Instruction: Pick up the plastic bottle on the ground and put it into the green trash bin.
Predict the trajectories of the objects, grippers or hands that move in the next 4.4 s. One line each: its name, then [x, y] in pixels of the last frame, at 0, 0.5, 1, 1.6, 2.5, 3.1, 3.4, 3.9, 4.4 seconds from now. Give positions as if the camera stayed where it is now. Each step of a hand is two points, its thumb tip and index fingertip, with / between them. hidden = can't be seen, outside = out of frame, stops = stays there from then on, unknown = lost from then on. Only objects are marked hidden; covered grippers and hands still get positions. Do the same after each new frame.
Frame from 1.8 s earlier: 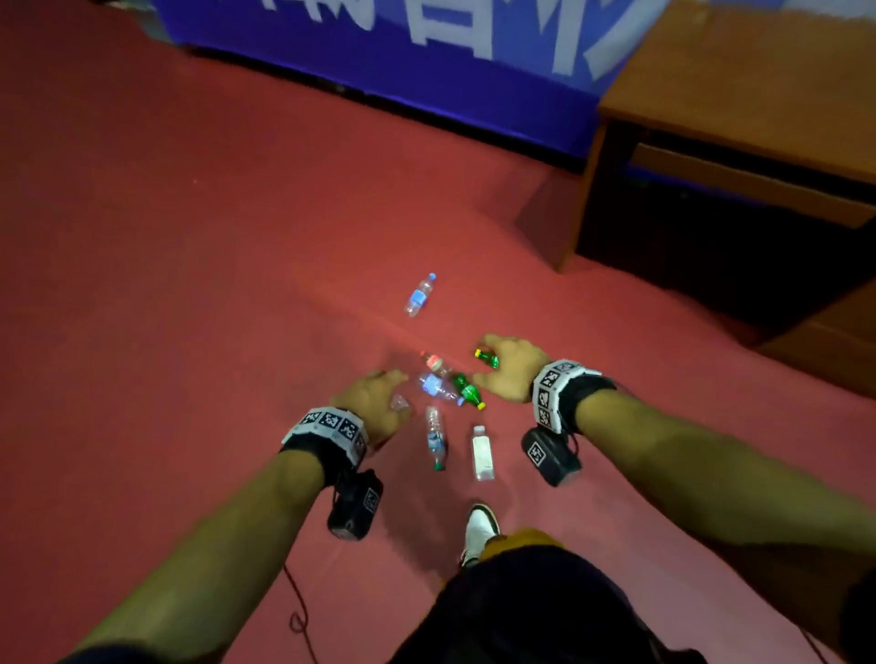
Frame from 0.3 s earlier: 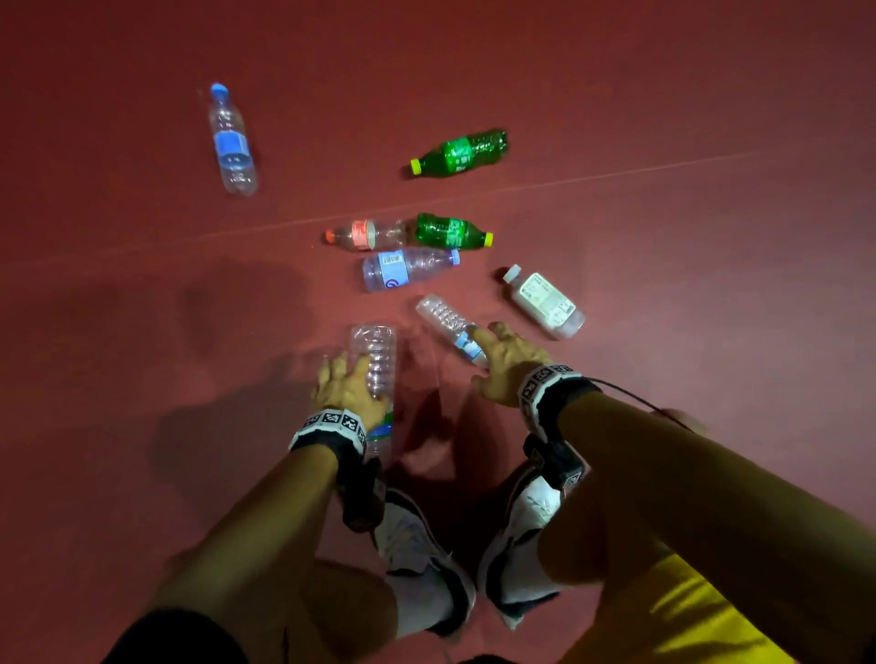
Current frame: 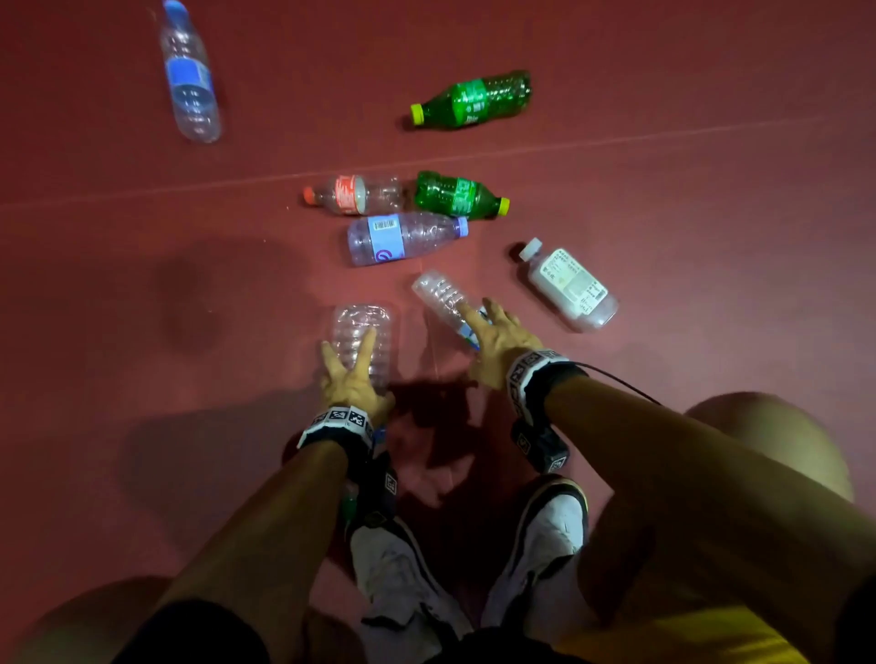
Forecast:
left hand: [388, 398]/[372, 330] [399, 380]/[327, 320] unknown

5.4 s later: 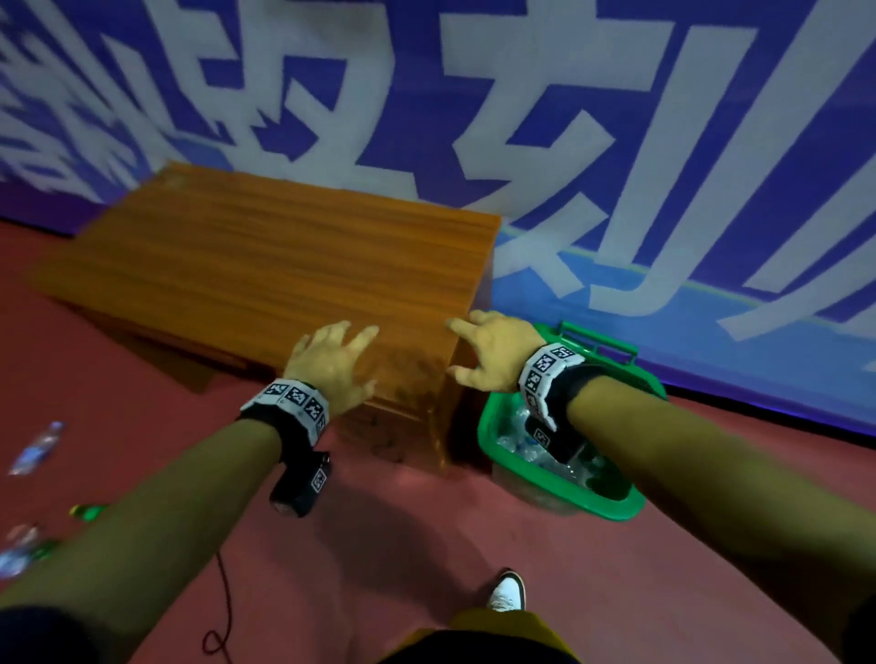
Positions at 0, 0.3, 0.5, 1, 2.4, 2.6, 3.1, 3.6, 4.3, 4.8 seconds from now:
clear bottle with purple label and cap: [14, 561] [14, 561] [14, 561] [14, 561] [14, 561] [14, 561] [14, 561] [14, 561] [18, 575] outside
squarish bottle with white label: [64, 645] [64, 645] [64, 645] [64, 645] [64, 645] [64, 645] [64, 645] [64, 645] [68, 642] [22, 605]
left hand: [379, 379]/[378, 320] [195, 490]/[177, 422] outside outside outside outside outside outside [1, 593]/[33, 566] outside
right hand: [453, 368]/[449, 315] [236, 489]/[226, 420] [43, 572]/[37, 491] outside outside outside outside outside [39, 635]/[72, 620] outside/[18, 591]

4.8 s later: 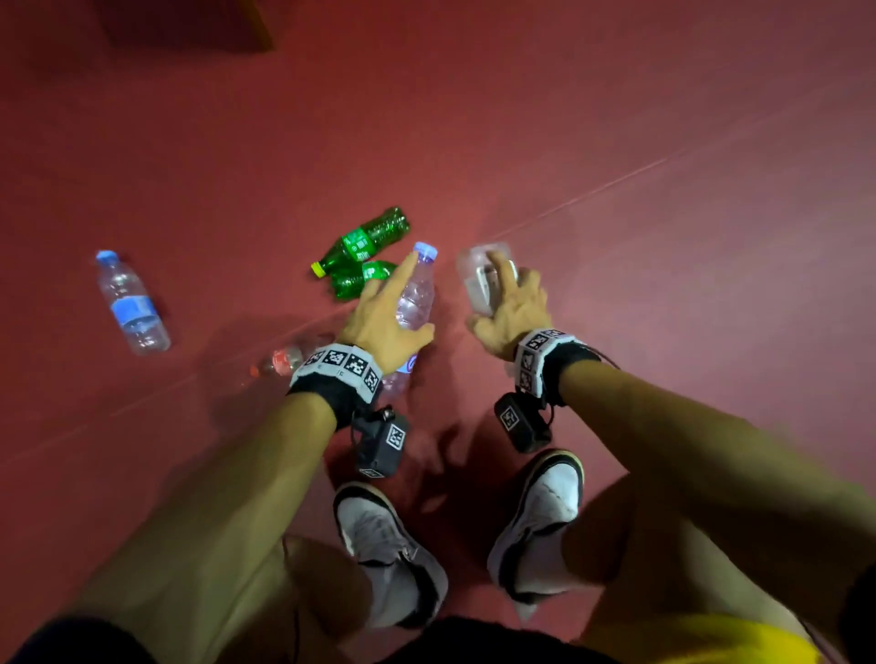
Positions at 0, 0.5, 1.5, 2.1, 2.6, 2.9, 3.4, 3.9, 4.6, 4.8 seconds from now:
clear bottle with purple label and cap: [409, 315] outside hidden hidden hidden outside outside outside outside outside
squarish bottle with white label: [493, 292] hidden hidden hidden hidden hidden hidden hidden outside outside

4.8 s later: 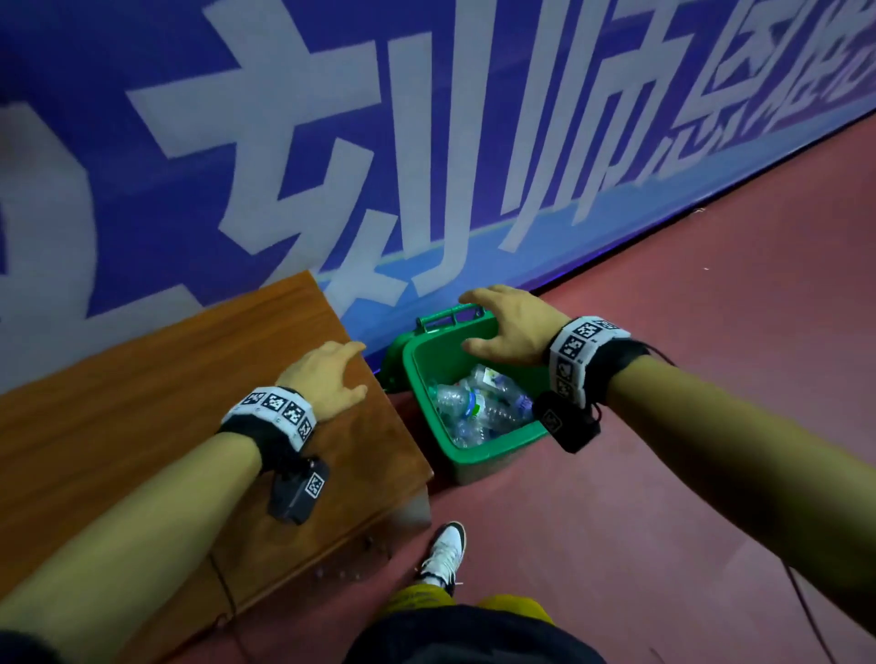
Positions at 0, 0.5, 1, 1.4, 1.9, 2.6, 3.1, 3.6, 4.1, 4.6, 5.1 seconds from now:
left hand: [366, 388]/[359, 343] [359, 636]/[334, 553] outside unknown
right hand: [467, 344]/[465, 299] [462, 632]/[450, 535] outside unknown

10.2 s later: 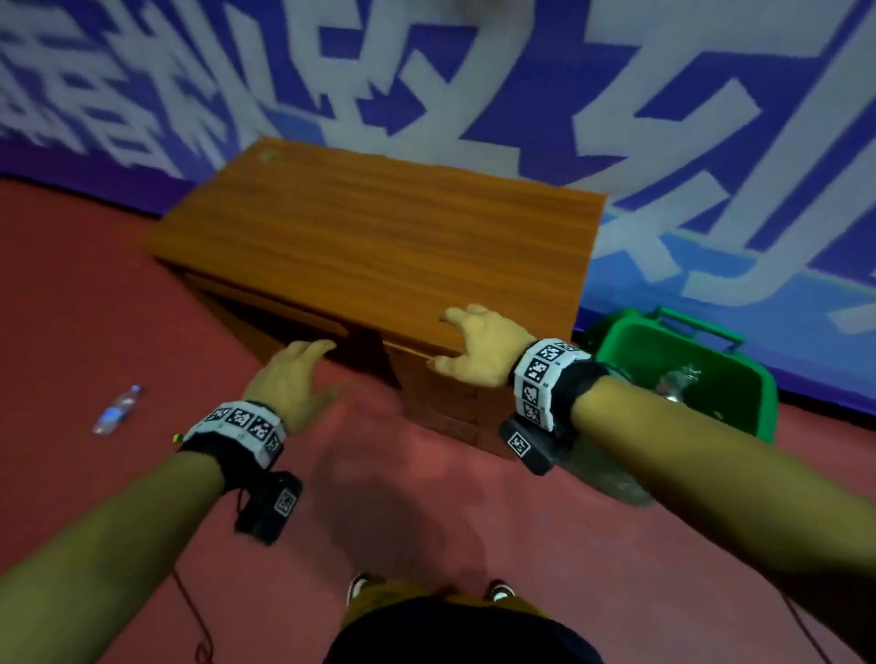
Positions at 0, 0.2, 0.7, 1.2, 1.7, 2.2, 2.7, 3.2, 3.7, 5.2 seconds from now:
tall green bottle with yellow cap: [199, 443] [199, 443] [199, 443] [199, 443] [199, 443] [199, 443] [199, 443] [199, 443] [199, 443] [176, 423]
clear bottle with blue label and cap: [116, 411] [116, 411] [116, 411] [116, 411] [116, 411] [116, 411] [116, 411] [121, 403] [133, 387] [155, 397]
left hand: [343, 387]/[334, 341] [208, 431]/[191, 388] outside outside outside outside [49, 373]/[63, 358] [114, 409]/[126, 396] [120, 395]/[135, 371] [144, 404]/[159, 382]
right hand: [431, 358]/[443, 313] [287, 373]/[298, 323] outside outside outside outside/[4, 293] [46, 375]/[66, 369] [121, 407]/[132, 399] [127, 413]/[145, 401] [157, 422]/[178, 415]

